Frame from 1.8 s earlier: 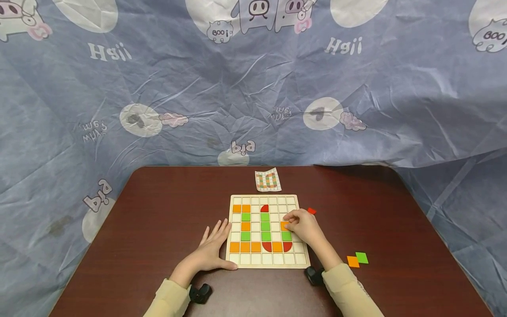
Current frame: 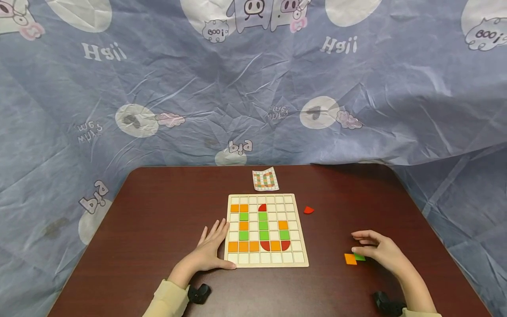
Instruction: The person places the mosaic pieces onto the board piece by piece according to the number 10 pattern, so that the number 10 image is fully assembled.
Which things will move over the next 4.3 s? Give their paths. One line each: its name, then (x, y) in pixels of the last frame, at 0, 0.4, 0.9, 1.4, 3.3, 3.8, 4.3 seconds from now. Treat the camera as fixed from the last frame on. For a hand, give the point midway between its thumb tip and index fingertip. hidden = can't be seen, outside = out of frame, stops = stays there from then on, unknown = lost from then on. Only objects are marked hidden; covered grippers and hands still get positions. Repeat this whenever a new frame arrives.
green square tile: (360, 256) (359, 254) (355, 248) (345, 235) (282, 213) stops
right hand: (360, 242) (364, 253) (359, 248) (348, 237) (290, 212) (291, 214) (295, 207)

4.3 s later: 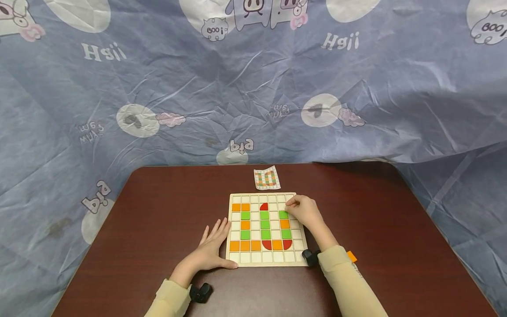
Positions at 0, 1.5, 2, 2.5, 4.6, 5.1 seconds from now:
red quarter-circle tile: hidden (308, 208) (304, 207) (297, 198) hidden (282, 207)
right hand: (297, 207) (317, 209) (315, 210) (306, 200) unknown

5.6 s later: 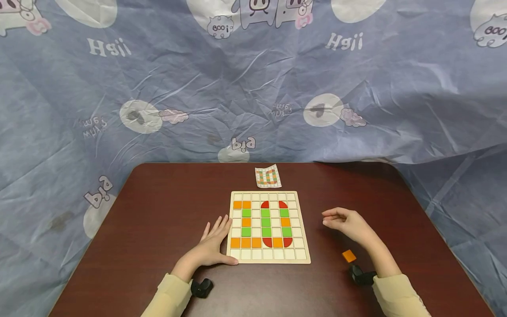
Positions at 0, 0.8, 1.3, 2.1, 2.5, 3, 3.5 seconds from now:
orange square tile: (349, 255) (347, 251) (339, 246) (302, 208) (287, 202) (277, 201) hidden
right hand: (331, 219) (353, 254) (344, 250) (309, 210) (297, 201) (286, 200) unknown

